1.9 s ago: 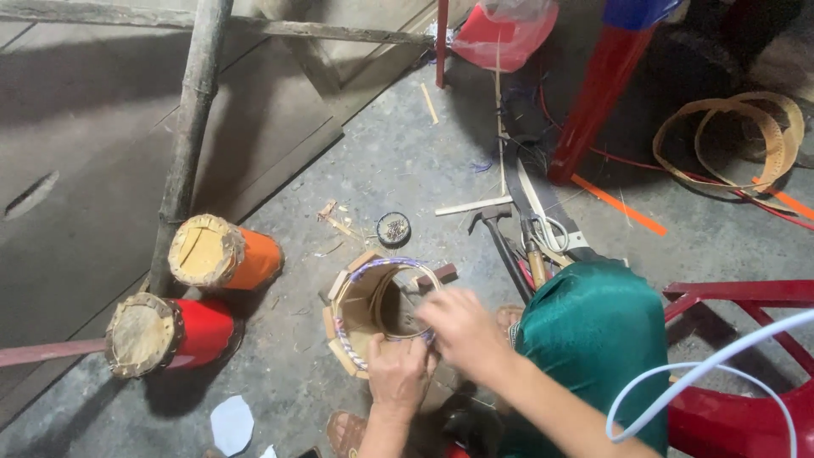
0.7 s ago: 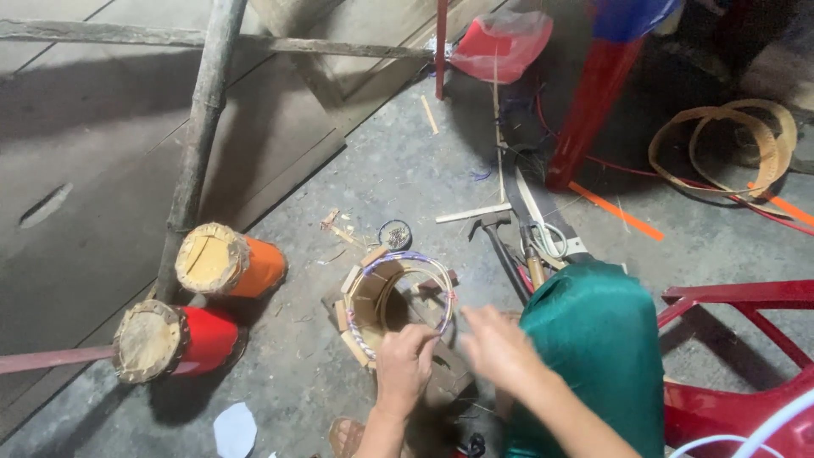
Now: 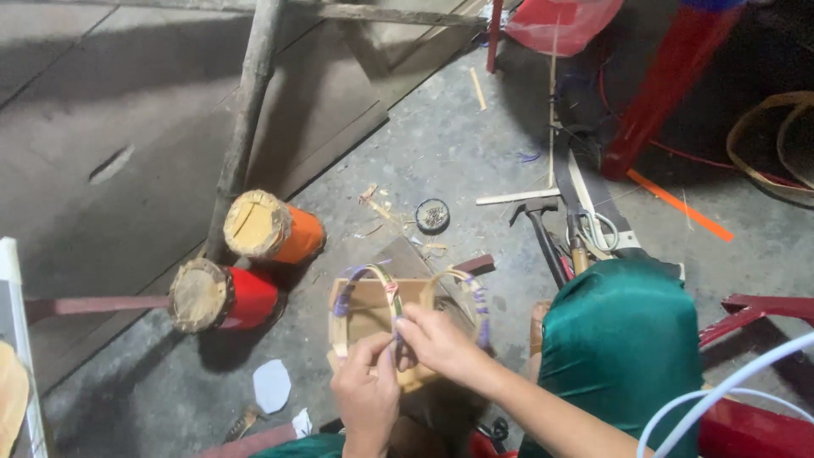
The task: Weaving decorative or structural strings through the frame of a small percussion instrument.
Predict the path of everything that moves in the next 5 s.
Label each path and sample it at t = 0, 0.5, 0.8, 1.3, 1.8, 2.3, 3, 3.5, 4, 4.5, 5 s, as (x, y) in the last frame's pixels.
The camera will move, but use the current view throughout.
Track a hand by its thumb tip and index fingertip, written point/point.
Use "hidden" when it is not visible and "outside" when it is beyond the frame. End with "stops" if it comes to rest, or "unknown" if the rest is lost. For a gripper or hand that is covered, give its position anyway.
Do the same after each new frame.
wooden slat drum frame with purple-wrapped hoops: (397, 324) (375, 343) (384, 302) (383, 312) (375, 311) (375, 311) (382, 313) stops
left hand: (387, 349)/(394, 342) (378, 335)/(385, 329) (351, 292)/(356, 290) (433, 307)/(434, 316) (427, 291)/(433, 288) (433, 298)/(441, 302) (433, 294)/(439, 296) (431, 290)/(435, 294) (438, 298)/(443, 298) (438, 298)/(438, 295) (424, 300)/(423, 290)
right hand: (397, 322)/(402, 342) (390, 306)/(391, 328) (356, 270)/(356, 284) (440, 295)/(439, 310) (449, 295)/(447, 295) (454, 291)/(450, 298) (446, 297)/(442, 299) (431, 287)/(413, 278) (433, 289)/(420, 293) (440, 286)/(435, 293) (441, 284)/(436, 289)

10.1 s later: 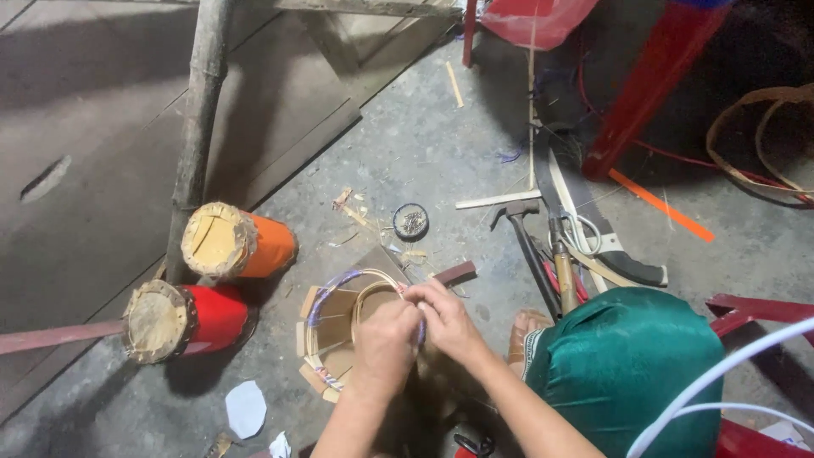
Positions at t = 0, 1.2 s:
left hand: (412, 318)/(414, 325) (398, 318)/(405, 306)

